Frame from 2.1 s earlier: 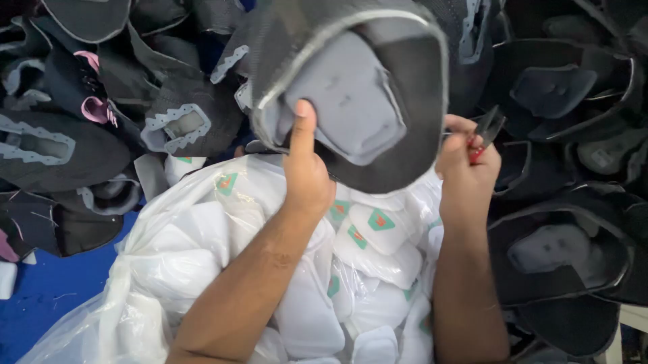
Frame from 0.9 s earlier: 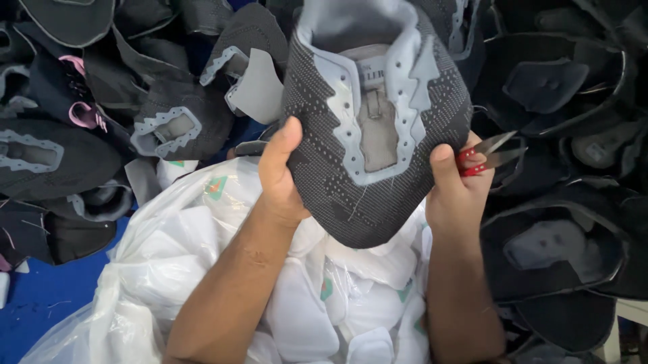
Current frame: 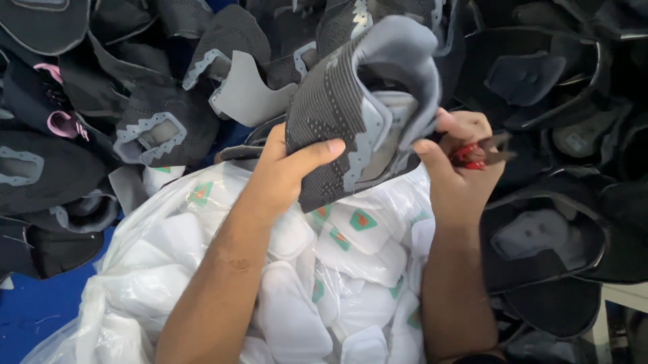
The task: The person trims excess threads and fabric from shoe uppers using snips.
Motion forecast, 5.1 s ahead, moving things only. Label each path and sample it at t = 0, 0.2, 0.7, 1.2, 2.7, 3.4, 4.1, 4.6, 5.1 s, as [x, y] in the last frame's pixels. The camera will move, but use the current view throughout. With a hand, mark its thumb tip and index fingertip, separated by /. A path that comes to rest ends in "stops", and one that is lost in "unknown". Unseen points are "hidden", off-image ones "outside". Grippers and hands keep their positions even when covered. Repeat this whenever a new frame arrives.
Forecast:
black knit shoe upper with gray trim: [362, 116] [365, 128] [367, 117] [353, 131] [328, 101] [297, 86] [286, 91] [298, 94] [288, 97]
red-handled thread snips: [478, 155] [461, 155] [476, 149] [426, 204] [428, 167] [418, 172] [384, 145] [383, 153] [463, 131]
left hand: [338, 148]/[348, 133] [352, 156]/[357, 145] [342, 146]/[350, 131] [383, 159]/[377, 170] [333, 133]/[319, 123] [365, 155]/[362, 132] [310, 126]/[317, 113] [311, 136]/[319, 118] [301, 132]/[306, 115]
right hand: [417, 143]/[438, 132] [402, 143]/[419, 140] [416, 137]/[437, 137] [392, 165]/[398, 173] [379, 163]/[382, 142] [379, 165]/[383, 162] [376, 154]/[381, 159] [371, 158]/[378, 155] [457, 149]/[437, 154]

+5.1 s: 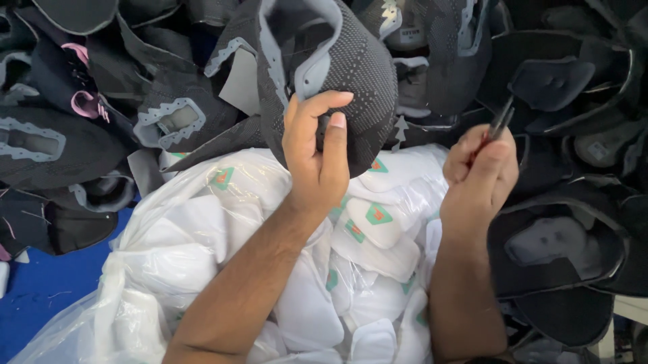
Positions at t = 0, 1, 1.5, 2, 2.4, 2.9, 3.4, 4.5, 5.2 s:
black knit shoe upper with gray trim: [327, 81] [422, 104] [413, 114] [397, 107] [404, 95] [389, 116] [362, 99] [369, 103] [367, 103]
red-handled thread snips: [497, 126] [515, 145] [513, 135] [499, 127] [480, 140] [472, 135] [470, 140] [421, 136] [454, 127]
left hand: [337, 118]/[344, 100] [359, 103]/[379, 85] [363, 108]/[386, 89] [345, 95]/[365, 74] [375, 123]/[388, 106] [357, 104]/[377, 87] [317, 83]/[343, 66] [337, 94]/[352, 82] [332, 98]/[345, 80]
right hand: [491, 144]/[468, 149] [470, 135]/[476, 114] [475, 125]/[462, 92] [458, 126]/[452, 101] [422, 139]/[461, 95] [433, 132]/[431, 123] [505, 145]/[456, 130] [406, 138]/[421, 140] [453, 133]/[449, 138]

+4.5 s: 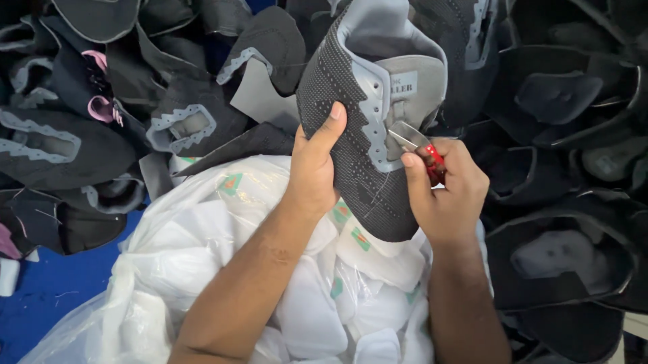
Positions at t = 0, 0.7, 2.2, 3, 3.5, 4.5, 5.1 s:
black knit shoe upper with gray trim: [370, 116] [368, 116] [369, 127] [381, 128] [372, 133] [375, 131] [366, 127]
red-handled thread snips: [422, 150] [456, 140] [438, 150] [437, 155] [440, 144] [429, 150] [496, 140]
left hand: [337, 108]/[352, 95] [332, 112]/[345, 94] [339, 113]/[351, 98] [365, 126]/[373, 114] [337, 110]/[353, 96] [350, 119]/[359, 104] [334, 111]/[347, 97]
right hand: [408, 151]/[423, 153] [456, 147]/[452, 151] [421, 154]/[433, 157] [416, 156]/[436, 157] [433, 153]/[436, 160] [418, 157]/[431, 163] [478, 155]/[458, 161]

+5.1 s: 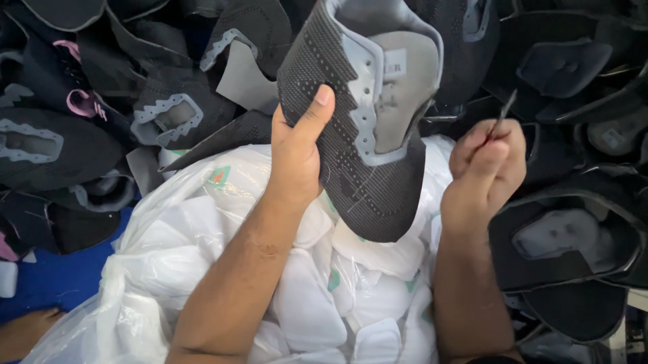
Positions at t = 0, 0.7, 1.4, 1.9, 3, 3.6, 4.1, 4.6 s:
black knit shoe upper with gray trim: [359, 109] [394, 100] [405, 146] [397, 67] [399, 104] [378, 77] [374, 78] [406, 98]
red-handled thread snips: [500, 119] [511, 135] [508, 131] [472, 139] [511, 121] [426, 128] [423, 127] [497, 130]
left hand: [324, 93]/[338, 77] [348, 102]/[356, 76] [388, 126]/[383, 65] [394, 132]/[370, 105] [374, 117]/[383, 120] [365, 105]/[367, 105] [382, 122]/[375, 119] [370, 120]/[376, 120]
right hand: [481, 136]/[459, 143] [459, 127]/[466, 96] [450, 140]/[444, 101] [428, 135]/[440, 112] [472, 116]/[460, 131] [409, 134]/[433, 129] [406, 134]/[428, 126] [447, 127]/[472, 130]

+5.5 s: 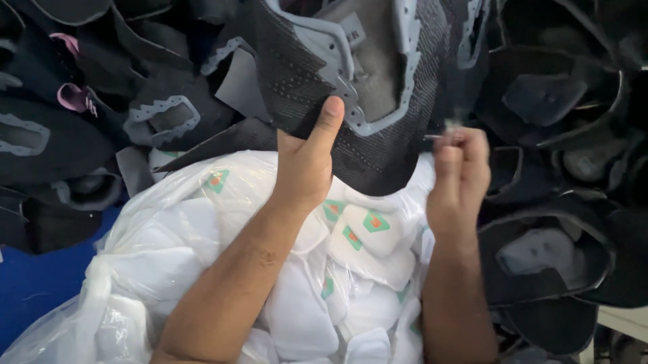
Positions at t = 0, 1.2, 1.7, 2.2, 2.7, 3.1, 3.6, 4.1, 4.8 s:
black knit shoe upper with gray trim: [356, 81] [373, 92] [356, 93] [408, 109] [415, 92] [387, 101] [366, 108] [356, 110] [383, 100]
red-handled thread snips: [449, 133] [410, 151] [417, 148] [422, 153] [428, 159] [478, 134] [427, 186] [413, 184] [448, 160]
left hand: [335, 105]/[336, 81] [363, 123]/[363, 122] [346, 113]/[343, 99] [375, 137]/[376, 107] [352, 147]/[385, 150] [341, 110]/[344, 82] [284, 92]/[344, 76] [283, 92]/[338, 73] [340, 121]/[347, 147]
right hand: [468, 146]/[455, 146] [390, 160]/[409, 168] [415, 154]/[420, 158] [491, 142]/[467, 129] [432, 182]/[400, 166] [471, 136]/[443, 147] [410, 183]/[421, 171] [398, 191]/[379, 191] [426, 154]/[412, 160]

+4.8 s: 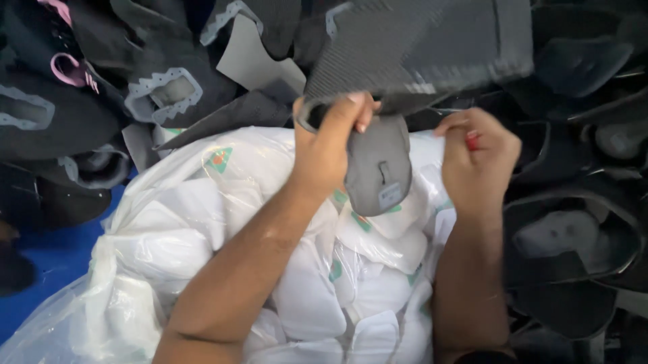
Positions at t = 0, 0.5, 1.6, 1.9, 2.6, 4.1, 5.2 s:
black knit shoe upper with gray trim: [405, 71] [398, 95] [433, 84] [419, 233] hidden hidden hidden
red-handled thread snips: [473, 140] [517, 117] [517, 118] [549, 134] [537, 128] [524, 144] [532, 140]
black knit shoe upper with gray trim: [245, 113] [245, 113] [245, 113] [245, 113] [245, 113] [220, 120] [448, 60]
left hand: [356, 96]/[363, 125] [288, 70]/[387, 59] [358, 83]/[368, 73] [414, 215]/[415, 199] [349, 80]/[327, 41] [298, 68]/[266, 41] [381, 79]/[404, 61]
right hand: [449, 133]/[433, 139] [485, 108]/[476, 104] [494, 109]/[493, 120] [595, 121]/[566, 108] [555, 118]/[531, 126] [540, 133]/[510, 149] [513, 127]/[494, 142]

